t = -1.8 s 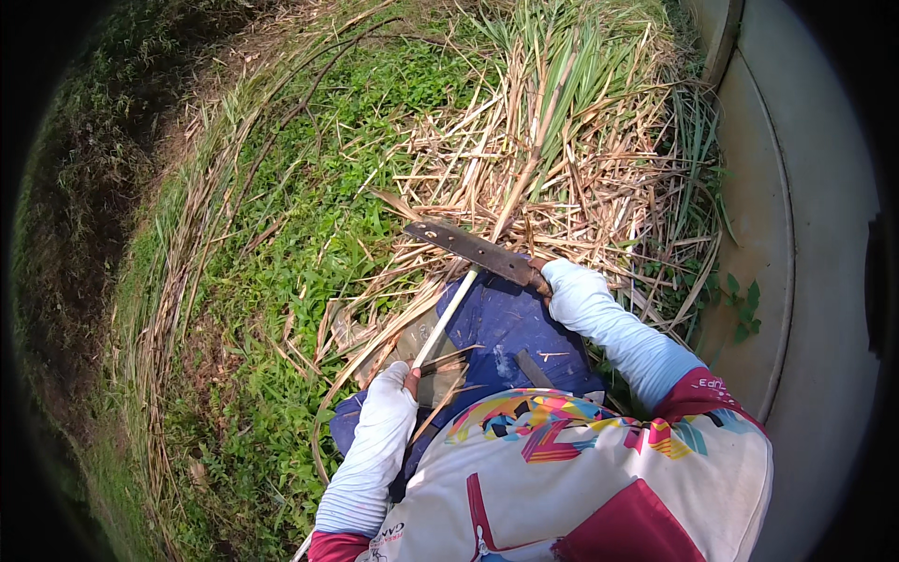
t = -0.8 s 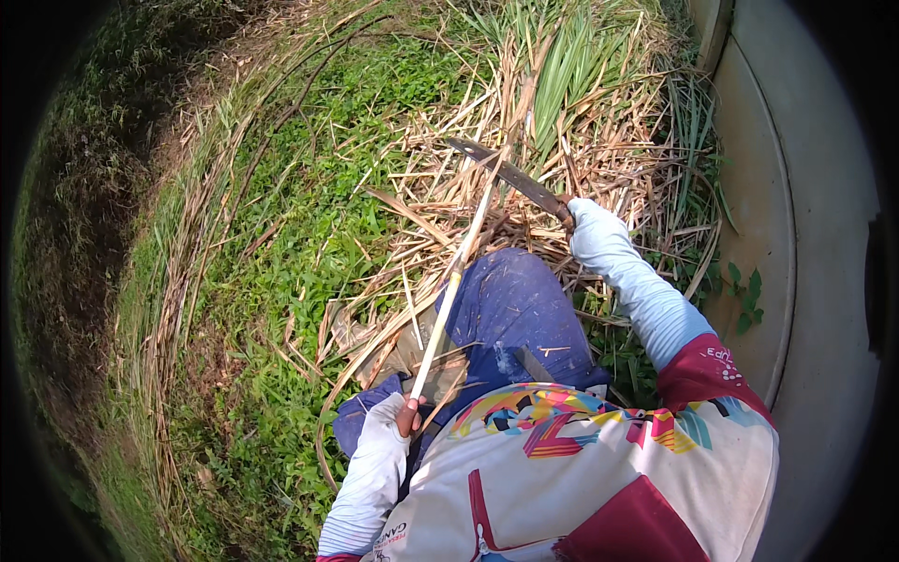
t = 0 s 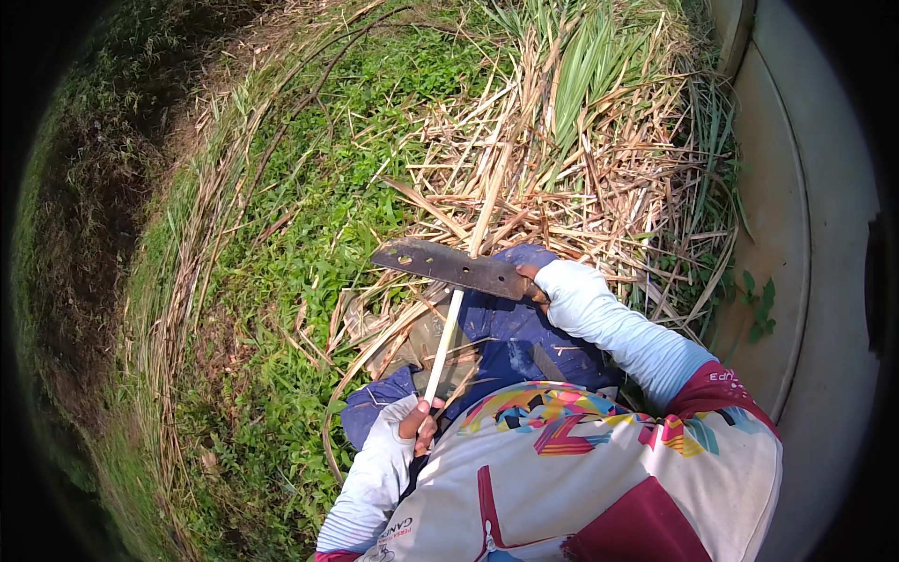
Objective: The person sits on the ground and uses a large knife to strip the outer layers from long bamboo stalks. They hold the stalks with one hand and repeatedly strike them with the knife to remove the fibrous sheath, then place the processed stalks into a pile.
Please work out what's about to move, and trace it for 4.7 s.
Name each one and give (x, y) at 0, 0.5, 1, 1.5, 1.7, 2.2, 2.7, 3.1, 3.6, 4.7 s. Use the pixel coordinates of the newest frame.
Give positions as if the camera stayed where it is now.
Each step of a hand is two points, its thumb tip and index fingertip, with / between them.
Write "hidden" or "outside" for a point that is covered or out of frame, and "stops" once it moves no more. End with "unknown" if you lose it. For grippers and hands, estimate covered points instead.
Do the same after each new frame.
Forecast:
large knife with holes in blade: (464, 270) (585, 172) (462, 260) (587, 154) (582, 172) (479, 244) (537, 163) (468, 258) stops
long pale bamboo stalk: (464, 274) (457, 280) (445, 272) (431, 268) (441, 277) (445, 277) (440, 302) (429, 297) (436, 299) (445, 303)
left hand: (427, 399)/(438, 406) (411, 427)/(412, 424) (367, 419)/(369, 425) (322, 477)/(324, 482) (347, 473)/(353, 486) (375, 475)/(377, 488) (370, 503)/(367, 506) (341, 496)/(343, 495) (335, 497)/(335, 492) (334, 500)/(334, 488)
right hand: (542, 294)/(523, 267) (598, 211)/(598, 195) (528, 287)/(512, 265) (604, 189)/(604, 182) (583, 218)/(586, 202) (550, 263)/(530, 243) (571, 215)/(568, 190) (538, 275)/(518, 253) (546, 278)/(520, 253) (547, 293)/(527, 261)

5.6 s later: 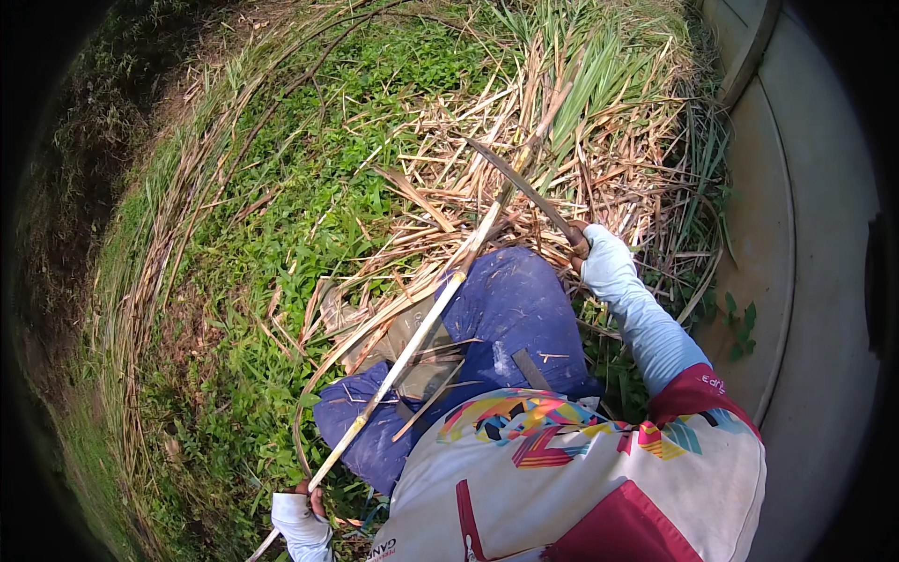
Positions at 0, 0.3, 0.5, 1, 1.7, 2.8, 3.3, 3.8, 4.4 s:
large knife with holes in blade: (534, 197) (463, 286) (497, 230) (518, 213) (573, 155) (482, 238) (459, 251) (582, 138) (469, 254)
long pale bamboo stalk: (452, 285) (428, 307) (439, 295) (436, 281) (440, 283) (455, 265) (439, 279) (445, 275) (438, 284)
left hand: (308, 492)/(309, 482) (294, 486)/(291, 481) (288, 494)/(282, 486) (319, 501)/(315, 505) (339, 515)/(339, 521) (389, 383)/(391, 386) (368, 419)/(367, 415) (364, 457)/(361, 457) (349, 439)/(353, 449)
right hand: (573, 257)/(573, 227) (539, 303)/(524, 282) (567, 259)/(555, 243) (563, 271)/(558, 238) (597, 199)/(593, 189) (550, 271)/(535, 247) (536, 283)/(520, 259) (608, 176)/(605, 172) (535, 280)/(522, 257)

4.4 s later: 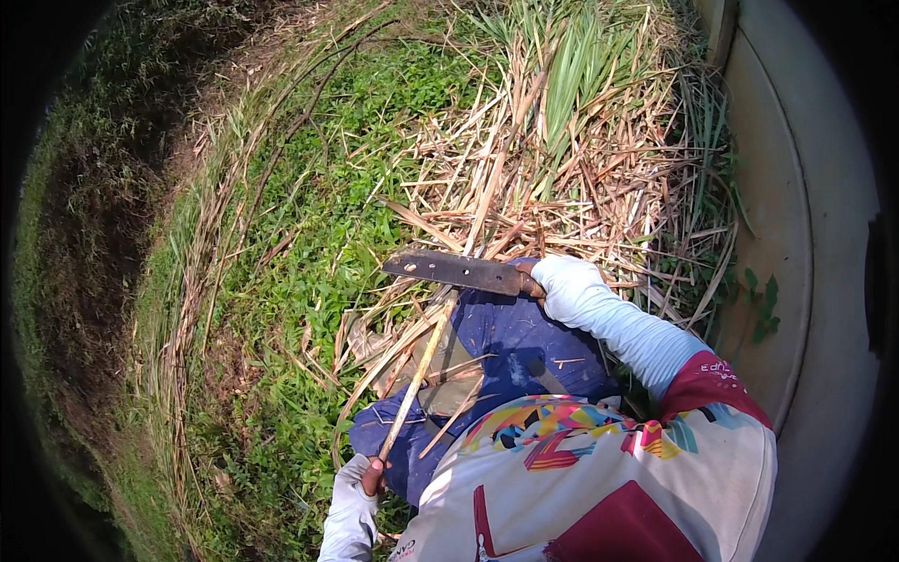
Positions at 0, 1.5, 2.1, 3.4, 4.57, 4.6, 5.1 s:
large knife with holes in blade: (472, 274) (514, 221) (521, 230) (473, 304) (530, 239) (522, 240) (520, 227)
long pale bamboo stalk: (448, 306) (434, 295) (479, 295) (448, 331) (447, 301) (447, 300) (465, 297)
left hand: (379, 460)/(386, 468) (360, 463)/(361, 470) (388, 473)/(403, 486) (397, 454)/(397, 444) (384, 457)/(380, 457) (387, 458)/(383, 458) (396, 455)/(387, 462)
right hand: (540, 290)/(525, 269) (560, 263)/(555, 243) (578, 262)/(569, 244) (552, 317)/(533, 292) (577, 279)/(571, 255) (573, 280)/(567, 257) (566, 259)/(563, 247)

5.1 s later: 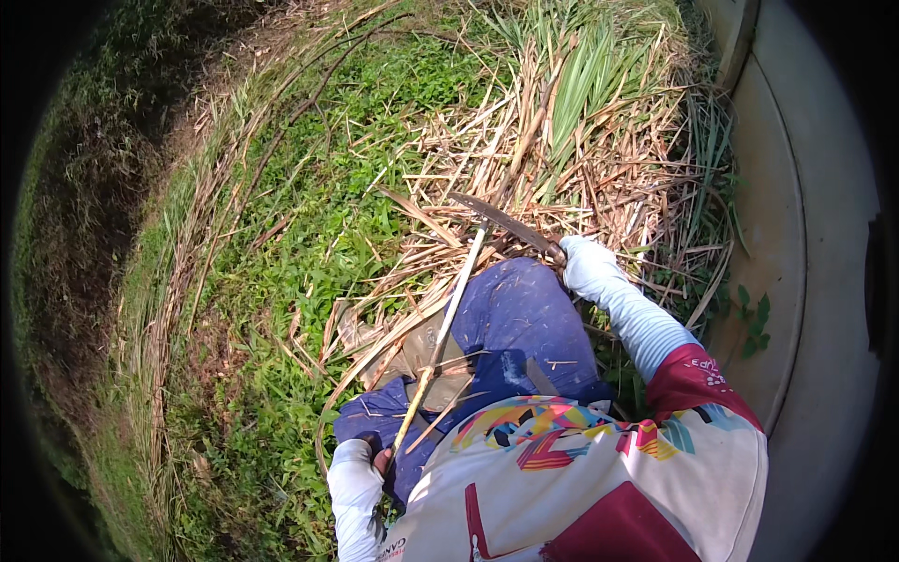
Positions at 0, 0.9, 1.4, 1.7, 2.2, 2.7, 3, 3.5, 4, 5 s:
large knife with holes in blade: (515, 228) (568, 151) (495, 260) (570, 178) (529, 222) (599, 153) (562, 206) (531, 235) (618, 185) (556, 213)
long pale bamboo stalk: (457, 295) (470, 277) (471, 290) (482, 284) (463, 278) (504, 266) (479, 268) (511, 267) (511, 274) (509, 274)
left hand: (381, 451)/(372, 458) (377, 468)/(381, 464) (376, 469)/(375, 464) (377, 477)/(378, 472) (386, 450)/(385, 450) (375, 463)/(371, 466) (383, 433)/(383, 443) (411, 424)/(418, 444) (400, 452)/(403, 460) (411, 449)/(419, 463)
right hand: (560, 263)/(558, 251) (600, 189)/(597, 185) (564, 284)/(551, 266) (614, 203)/(611, 199) (574, 272)/(570, 244) (625, 188)/(624, 184) (584, 258)/(588, 231) (586, 270)/(577, 255) (631, 217)/(633, 208) (599, 248)/(596, 239)

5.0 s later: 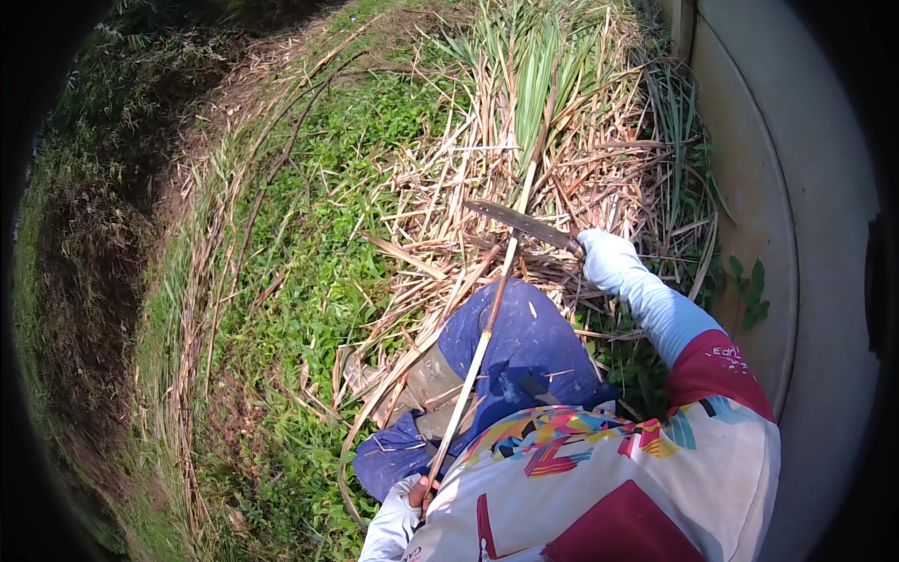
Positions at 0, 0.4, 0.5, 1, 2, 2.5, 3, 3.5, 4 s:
large knife with holes in blade: (534, 228) (498, 289) (503, 286) (520, 261) (591, 213) (528, 230) (494, 259) (507, 170) (469, 253)
long pale bamboo stalk: (499, 295) (502, 311) (499, 308) (482, 304) (475, 304) (465, 279) (475, 298) (475, 289) (425, 302)
left hand: (428, 477)/(438, 489) (427, 476)/(433, 490) (427, 476)/(433, 492) (420, 495)/(419, 496) (407, 522)/(391, 512) (446, 353)/(447, 347) (454, 450)/(450, 449) (434, 480)/(433, 480) (382, 473)/(385, 481)
right hand: (582, 255)/(578, 245) (567, 307)/(553, 288) (573, 301)/(558, 284) (579, 268)/(571, 261) (599, 231)/(601, 225) (562, 276)/(561, 252) (552, 251)/(542, 246) (550, 182)/(556, 180) (525, 294)/(522, 271)

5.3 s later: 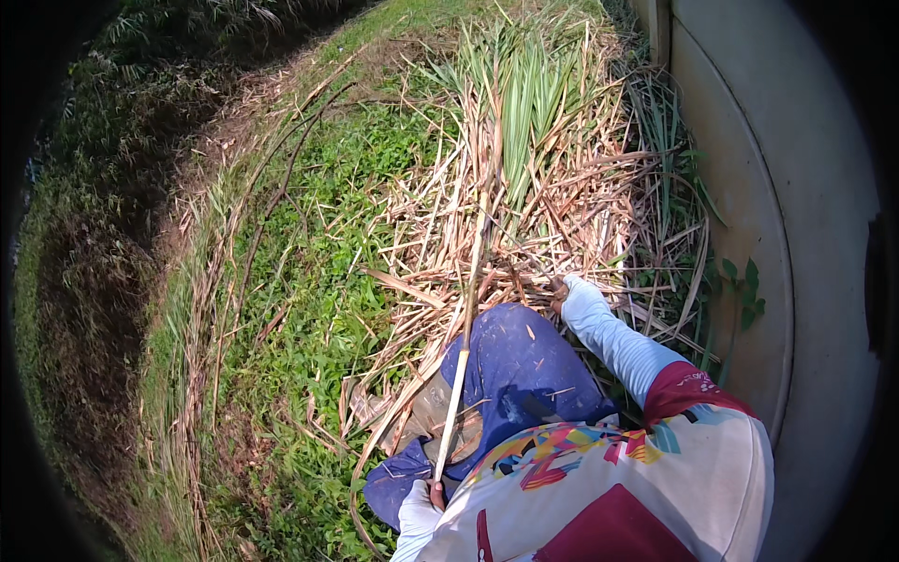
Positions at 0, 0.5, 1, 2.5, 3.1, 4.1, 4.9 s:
large knife with holes in blade: (541, 270) (520, 264) (465, 303) (543, 101) (542, 85) (529, 257) (551, 280)
long pale bamboo stalk: (472, 295) (455, 302) (451, 328) (467, 276) (507, 265) (453, 288) (482, 290)
left hand: (434, 485)/(432, 493) (451, 417)/(443, 409) (429, 426)/(431, 419) (429, 449)/(452, 445) (448, 448)/(453, 447) (417, 464)/(439, 462) (447, 462)/(451, 453)
right hand: (552, 306)/(558, 284) (537, 300)/(542, 283) (531, 325)/(524, 306) (588, 143)/(588, 142) (587, 95)/(591, 95) (532, 267)/(541, 251) (510, 185)/(516, 194)

